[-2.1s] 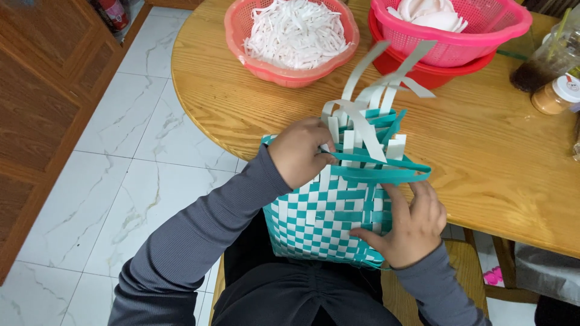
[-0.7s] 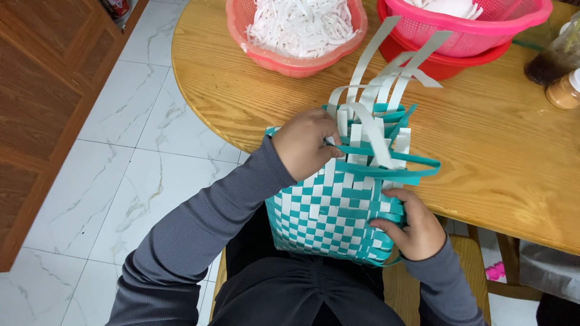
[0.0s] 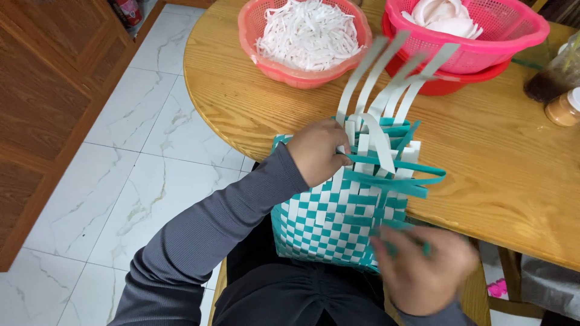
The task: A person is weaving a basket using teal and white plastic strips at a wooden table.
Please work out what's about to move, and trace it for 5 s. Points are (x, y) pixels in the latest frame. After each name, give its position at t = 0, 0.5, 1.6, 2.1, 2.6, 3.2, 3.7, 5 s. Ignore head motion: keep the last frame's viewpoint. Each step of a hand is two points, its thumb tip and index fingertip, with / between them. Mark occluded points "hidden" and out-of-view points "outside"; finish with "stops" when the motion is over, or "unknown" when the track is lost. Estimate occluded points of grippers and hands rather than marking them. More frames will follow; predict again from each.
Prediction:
teal and white woven basket: (343, 204) (343, 202) (343, 200) (345, 201) (355, 224) (356, 229) (351, 226) (351, 224)
left hand: (349, 160)/(346, 155) (352, 160)/(347, 155) (354, 160)/(351, 157) (360, 170)/(355, 161) (383, 244)/(377, 234) (384, 232)/(375, 223) (380, 225)/(369, 218) (376, 228)/(363, 223)
right hand: (368, 236)/(381, 228) (331, 216)/(370, 183) (340, 220)/(366, 189) (351, 209)/(354, 178) (385, 252)/(386, 273) (386, 236)/(379, 261) (384, 247)/(402, 259) (375, 257)/(375, 238)

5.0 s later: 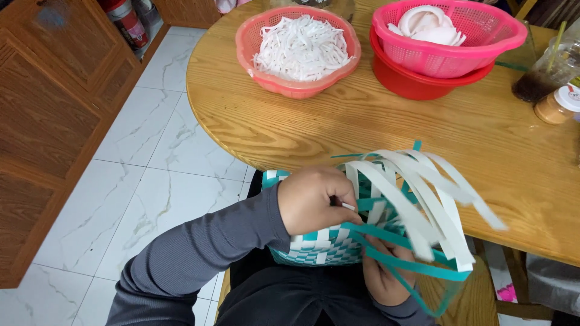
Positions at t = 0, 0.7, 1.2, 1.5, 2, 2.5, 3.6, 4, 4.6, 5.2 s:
left hand: (361, 219)/(348, 214) (360, 215)/(354, 209) (356, 203)/(344, 200) (355, 202)/(344, 200) (358, 206)/(347, 202) (359, 205)/(347, 202) (357, 207)/(344, 204) (352, 196)/(342, 195) stops
right hand: (367, 253)/(367, 235) (355, 247)/(354, 237) (351, 261)/(345, 259) (381, 266)/(402, 274) (361, 241)/(362, 224) (382, 236)/(382, 224) (372, 240)/(367, 230) (360, 259)/(359, 256) (374, 232)/(376, 223) (389, 231)/(380, 231)

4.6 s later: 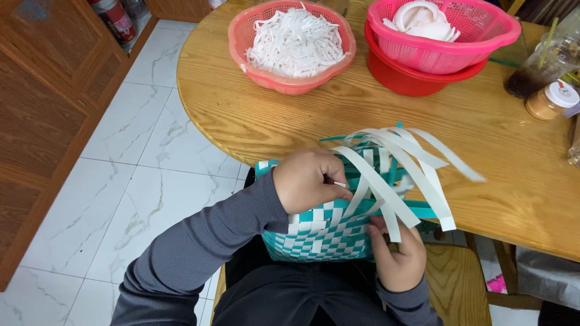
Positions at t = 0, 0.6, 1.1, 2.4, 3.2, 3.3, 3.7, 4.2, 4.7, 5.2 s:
right hand: (373, 228)/(375, 219) (388, 227)/(379, 227) (352, 234)/(369, 218) (370, 230)/(360, 219) (386, 237)/(385, 232) (372, 233)/(380, 233) (369, 253)/(386, 254) (370, 220)/(385, 202) (384, 202)/(389, 194) (399, 230)/(404, 225)

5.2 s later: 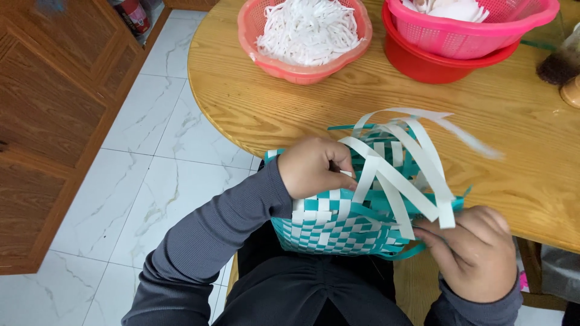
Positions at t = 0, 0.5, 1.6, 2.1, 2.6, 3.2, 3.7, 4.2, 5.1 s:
teal and white woven basket: (343, 205) (342, 205) (325, 187) (322, 190) (327, 189) stops
left hand: (357, 186)/(348, 181) (358, 189)/(352, 185) (333, 142)/(330, 140) (324, 138)/(322, 138) (327, 141)/(325, 142) stops
right hand: (416, 229)/(421, 224) (418, 201)/(427, 196) (392, 147)/(405, 147) (439, 136)/(436, 136) (425, 131)/(419, 137) (421, 132)/(420, 139) (421, 134)/(420, 138) (393, 147)/(393, 158) (424, 163)/(421, 149)

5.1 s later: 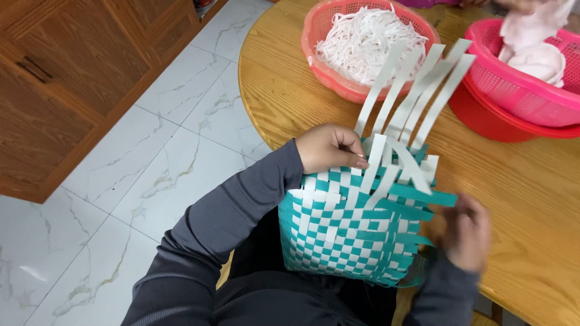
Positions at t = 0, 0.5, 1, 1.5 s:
teal and white woven basket: (353, 217) (373, 251) (353, 224) (352, 249)
left hand: (369, 166)/(364, 164) (426, 229)/(417, 222) (394, 176)/(390, 176) (392, 236)/(388, 231)
right hand: (462, 217)/(462, 201) (431, 293)/(443, 280) (393, 231)/(390, 212) (368, 271)/(376, 255)

